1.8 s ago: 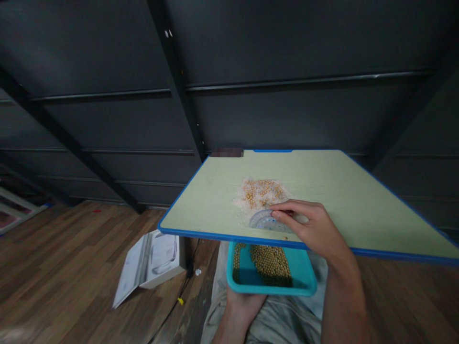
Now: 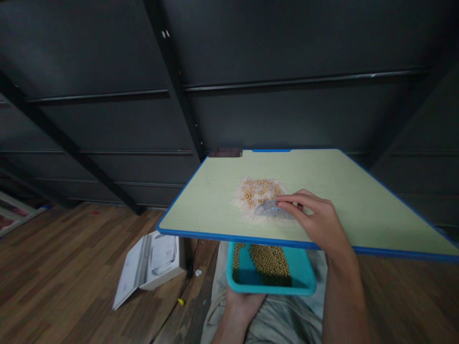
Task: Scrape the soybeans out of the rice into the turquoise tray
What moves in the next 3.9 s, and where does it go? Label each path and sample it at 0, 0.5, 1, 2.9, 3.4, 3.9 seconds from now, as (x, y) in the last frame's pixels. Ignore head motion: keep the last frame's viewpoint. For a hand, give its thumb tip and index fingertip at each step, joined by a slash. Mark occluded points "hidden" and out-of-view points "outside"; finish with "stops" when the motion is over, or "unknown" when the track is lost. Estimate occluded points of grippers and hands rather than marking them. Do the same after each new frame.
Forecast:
clear plastic protractor: (272, 210) (286, 191) (273, 168) (250, 182) (255, 184) (257, 188)
right hand: (283, 205)/(276, 201) (302, 193)/(297, 182) (275, 161)/(269, 159) (254, 175)/(248, 177) (258, 178)/(252, 179) (263, 181)/(255, 182)

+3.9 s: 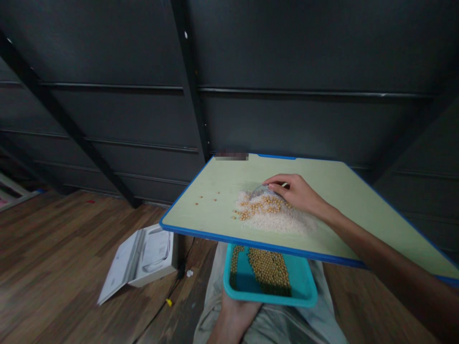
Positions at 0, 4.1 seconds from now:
clear plastic protractor: (263, 192) (258, 225)
right hand: (270, 186)/(262, 186) (273, 224)/(257, 218)

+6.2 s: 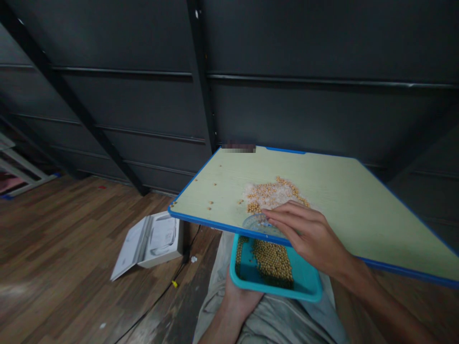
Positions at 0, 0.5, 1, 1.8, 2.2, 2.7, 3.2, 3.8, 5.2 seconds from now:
clear plastic protractor: (261, 225) (263, 216) (268, 206) (274, 200) (293, 203) (279, 205) (270, 208) (266, 213) (260, 218)
right hand: (276, 223)/(261, 217) (276, 216)/(262, 209) (279, 206)/(266, 201) (289, 196)/(276, 191) (304, 199)/(295, 194) (288, 203)/(277, 197) (277, 205)/(267, 199) (274, 208)/(263, 203) (267, 211)/(256, 206)

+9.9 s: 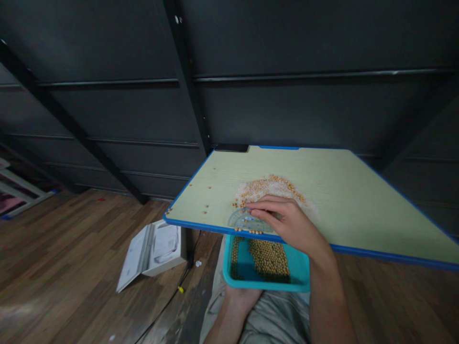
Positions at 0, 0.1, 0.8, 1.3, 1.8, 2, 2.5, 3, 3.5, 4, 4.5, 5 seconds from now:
clear plastic protractor: (247, 221) (247, 222) (250, 219) (267, 203) (287, 196) (299, 190) (302, 184) (287, 203) (274, 206) (272, 206) (261, 212) (259, 214)
left hand: (241, 238)/(246, 226) (241, 238)/(246, 226) (241, 240)/(247, 226) (243, 243)/(258, 232) (242, 247)/(255, 239) (245, 248)/(254, 238) (246, 246)/(256, 238) (244, 245)/(257, 237) (249, 247)/(256, 234) (247, 247)/(256, 236) (248, 246)/(256, 234) (250, 247)/(255, 233)
right hand: (254, 213)/(243, 211) (254, 214)/(243, 212) (256, 212)/(244, 209) (274, 199)/(264, 194) (298, 194)/(290, 188) (310, 189)/(307, 181) (313, 185)/(312, 175) (294, 198)/(286, 193) (282, 200)/(272, 196) (279, 199)/(269, 195) (269, 206)/(257, 199) (266, 208)/(253, 202)

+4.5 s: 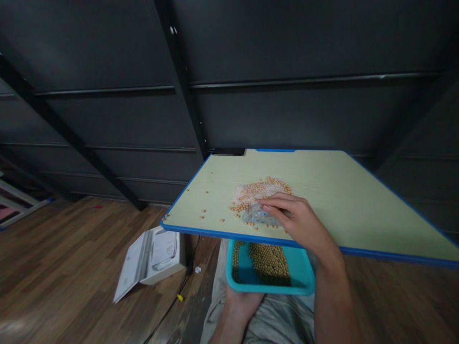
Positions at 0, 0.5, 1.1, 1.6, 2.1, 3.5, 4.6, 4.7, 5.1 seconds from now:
clear plastic protractor: (258, 215) (256, 217) (253, 223) (252, 225) (256, 225) (272, 227) (254, 224) (257, 214) (229, 174)
turquoise plastic tray: (270, 267) (271, 266) (271, 266) (270, 266) (271, 266) (269, 265) (267, 268) (267, 268) (241, 270)
left hand: (247, 249)/(255, 238) (249, 251)/(254, 236) (245, 248)/(250, 234) (245, 245)/(249, 231) (247, 247)/(252, 232) (245, 245)/(257, 233) (242, 246)/(249, 231) (243, 249)/(251, 235) (218, 263)/(224, 259)
right hand: (266, 209)/(254, 203) (263, 211)/(251, 206) (258, 216)/(247, 213) (257, 217)/(245, 214) (262, 217)/(251, 213) (277, 220)/(267, 216) (262, 216)/(252, 214) (266, 211)/(258, 206) (236, 171)/(229, 168)

